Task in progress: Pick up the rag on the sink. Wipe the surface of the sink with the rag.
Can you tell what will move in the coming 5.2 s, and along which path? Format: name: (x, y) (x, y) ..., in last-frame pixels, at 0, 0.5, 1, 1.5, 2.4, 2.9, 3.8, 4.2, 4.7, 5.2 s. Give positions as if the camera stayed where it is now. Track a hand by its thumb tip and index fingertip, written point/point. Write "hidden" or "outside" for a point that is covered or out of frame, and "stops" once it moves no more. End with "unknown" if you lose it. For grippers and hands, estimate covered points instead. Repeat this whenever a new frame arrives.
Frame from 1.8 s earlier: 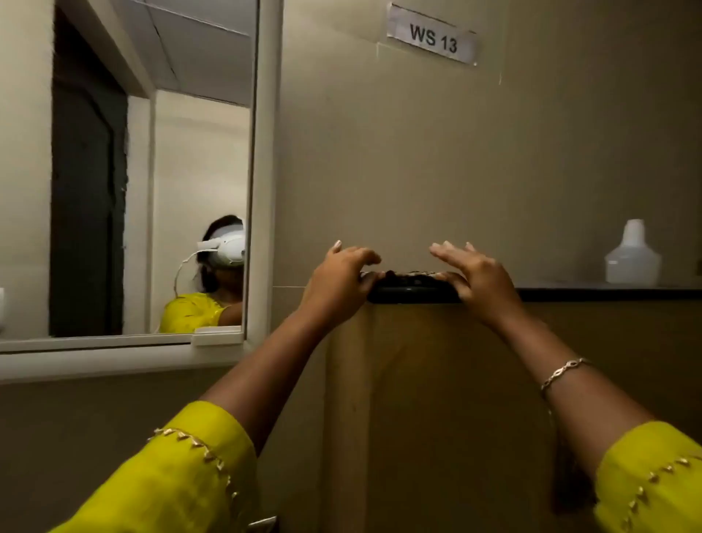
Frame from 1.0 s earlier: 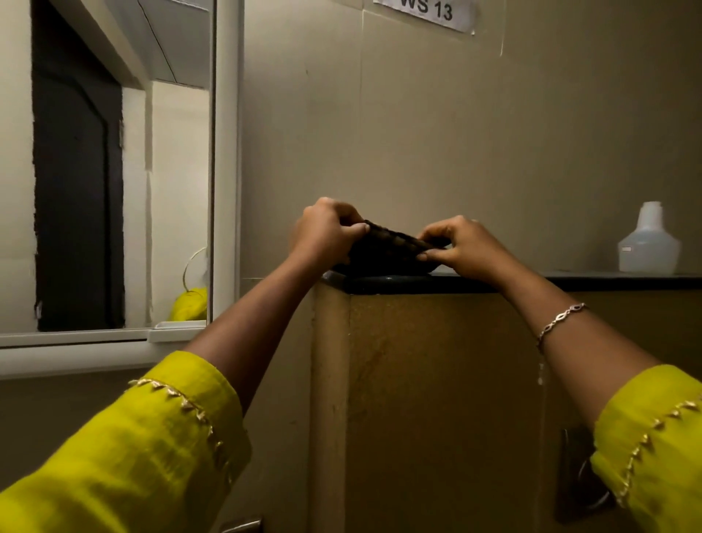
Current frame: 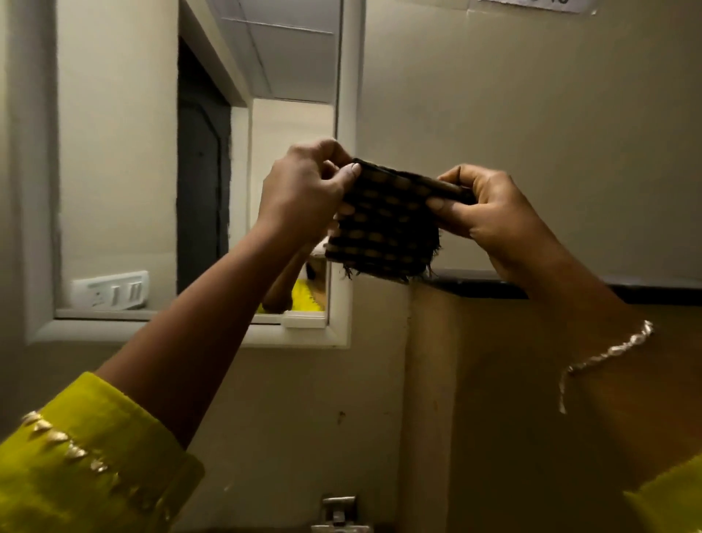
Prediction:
black and tan checkered rag: (389, 222) (197, 404) outside outside outside outside outside outside outside outside
left hand: (358, 162)/(357, 169) (219, 307)/(222, 311) (112, 513)/(111, 521) outside outside outside outside outside outside outside
right hand: (423, 200)/(425, 194) (241, 397)/(260, 382) outside outside outside outside outside outside outside outside

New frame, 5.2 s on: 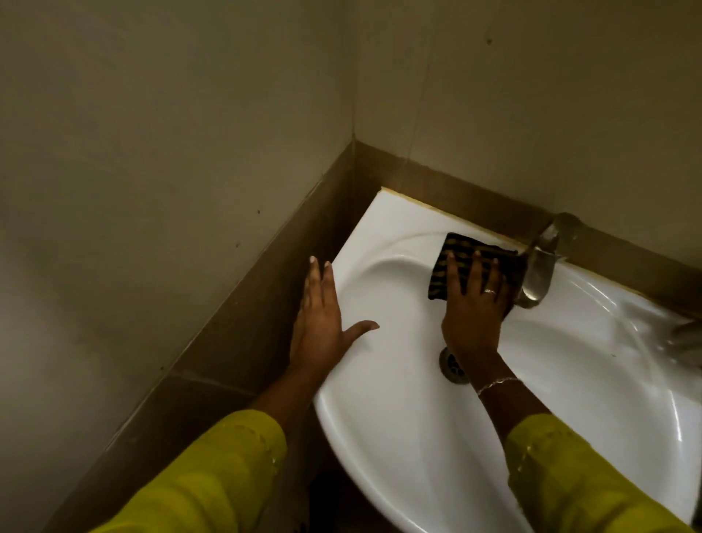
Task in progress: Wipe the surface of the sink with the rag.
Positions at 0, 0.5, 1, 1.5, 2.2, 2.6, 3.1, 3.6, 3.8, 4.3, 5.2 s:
black and tan checkered rag: (476, 270) (383, 246) (356, 257) (340, 295) (336, 375) (372, 438) (449, 499) (542, 520) outside (642, 528) (674, 478)
left hand: (379, 319)/(324, 260) (368, 299)/(319, 256) (355, 293)/(310, 257) (315, 305)/(306, 287) (333, 389)/(311, 329) (381, 465)/(361, 388) (465, 518)/(429, 436) outside/(538, 497) outside/(566, 501) outside/(614, 492) outside/(659, 452)
right hand: (458, 314)/(455, 261) (365, 283)/(351, 236) (329, 258)/(345, 225) (312, 295)/(331, 257) (301, 390)/(311, 340) (342, 453)/(336, 403) outside/(420, 527) outside outside outside/(582, 521) (663, 494)/(626, 458)

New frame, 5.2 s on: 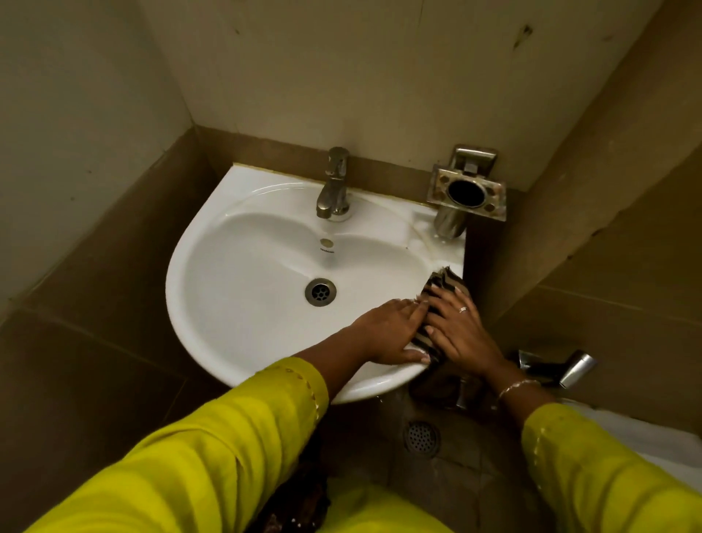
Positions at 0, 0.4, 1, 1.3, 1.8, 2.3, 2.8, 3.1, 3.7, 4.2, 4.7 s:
black and tan checkered rag: (439, 312) (441, 295) (441, 250) (427, 234) (405, 219) (368, 222) (338, 230) (299, 214) (231, 218) (215, 239) (210, 266)
left hand: (430, 355)/(424, 295) (429, 334)/(429, 275) (408, 281)/(408, 231) (395, 268)/(393, 220) (372, 264)/(367, 215) (320, 291)/(323, 245) (297, 288)/(293, 245) (270, 268)/(258, 224) (209, 230)/(194, 213) (185, 235)/(175, 220) (154, 230)/(164, 230)
right hand: (428, 322)/(416, 313) (424, 304)/(445, 275) (420, 257)/(439, 235) (405, 253)/(428, 239) (386, 219)/(413, 201) (339, 235)/(352, 218) (325, 255)/(317, 223) (289, 227)/(283, 203) (217, 233)/(210, 204) (199, 237)/(218, 214) (171, 262)/(203, 239)

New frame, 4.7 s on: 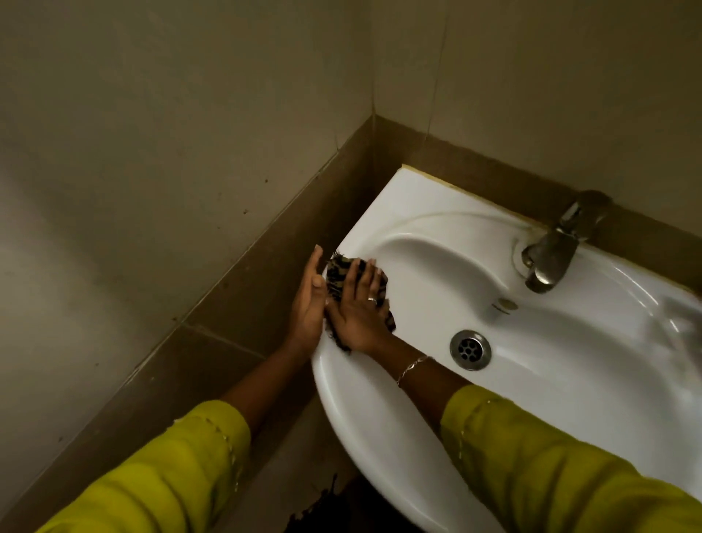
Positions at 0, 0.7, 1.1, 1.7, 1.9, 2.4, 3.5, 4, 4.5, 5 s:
black and tan checkered rag: (358, 299) (380, 415) (460, 489) (636, 495) (637, 409) (543, 312) (429, 452) (370, 342) (394, 264) (377, 334)
left hand: (323, 271)/(319, 247) (408, 388)/(390, 333) (436, 441)/(403, 366) (440, 447)/(403, 362) (439, 441)/(403, 360) (434, 430)/(402, 356) (396, 362)/(379, 320) (388, 354)/(375, 307) (397, 356)/(375, 311) (395, 359)/(379, 312)
right hand: (321, 289)/(354, 260) (334, 431)/(343, 375) (425, 512)/(419, 444) outside/(562, 471) (619, 459)/(599, 423) (578, 324)/(525, 324) (422, 482)/(402, 434) (337, 372)/(349, 334) (371, 286)/(380, 252) (357, 356)/(366, 333)

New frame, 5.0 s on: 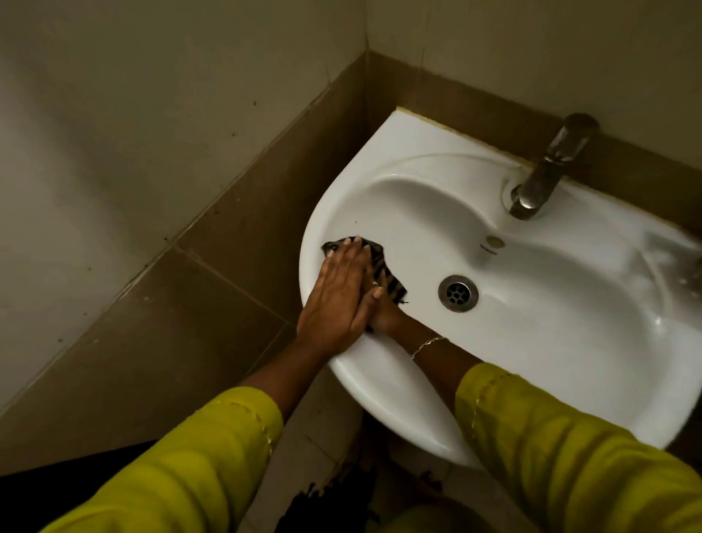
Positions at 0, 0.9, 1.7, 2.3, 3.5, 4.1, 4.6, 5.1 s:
black and tan checkered rag: (366, 273) (535, 399) (498, 247) (545, 344) (412, 238) (404, 344) (507, 322) (461, 347)
left hand: (380, 283)/(367, 243) (382, 286)/(368, 255) (385, 288)/(369, 261) (388, 292)/(369, 261) (389, 284)/(369, 250) (386, 287)/(369, 253) stops
right hand: (346, 291)/(357, 273) (524, 432)/(495, 390) (533, 262)/(496, 250) (529, 385)/(505, 345) (401, 262)/(395, 232) (392, 368)/(380, 323) (514, 350)/(486, 325) (467, 345)/(458, 332)

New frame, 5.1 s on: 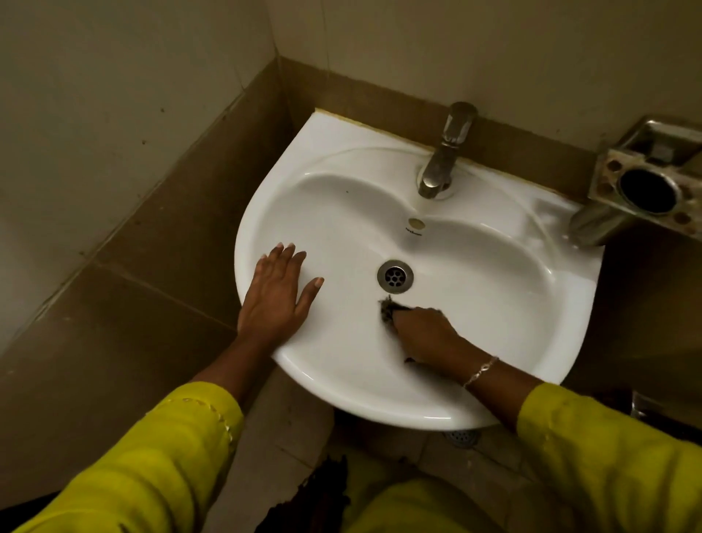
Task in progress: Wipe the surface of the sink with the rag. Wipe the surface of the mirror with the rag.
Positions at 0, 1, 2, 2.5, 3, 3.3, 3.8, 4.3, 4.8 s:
black and tan checkered rag: (400, 324) (373, 205) (407, 320) (340, 323) (337, 277) (349, 233) outside hidden hidden
left hand: (319, 277)/(302, 251) (318, 275)/(301, 254) (318, 277)/(302, 255) (307, 272)/(301, 250) (314, 274)/(303, 247) (322, 239)/(295, 203) outside unknown
right hand: (404, 321)/(397, 311) (359, 234)/(341, 215) (390, 331)/(375, 305) (330, 321)/(324, 299) (335, 276)/(323, 265) (351, 234)/(340, 223) outside unknown

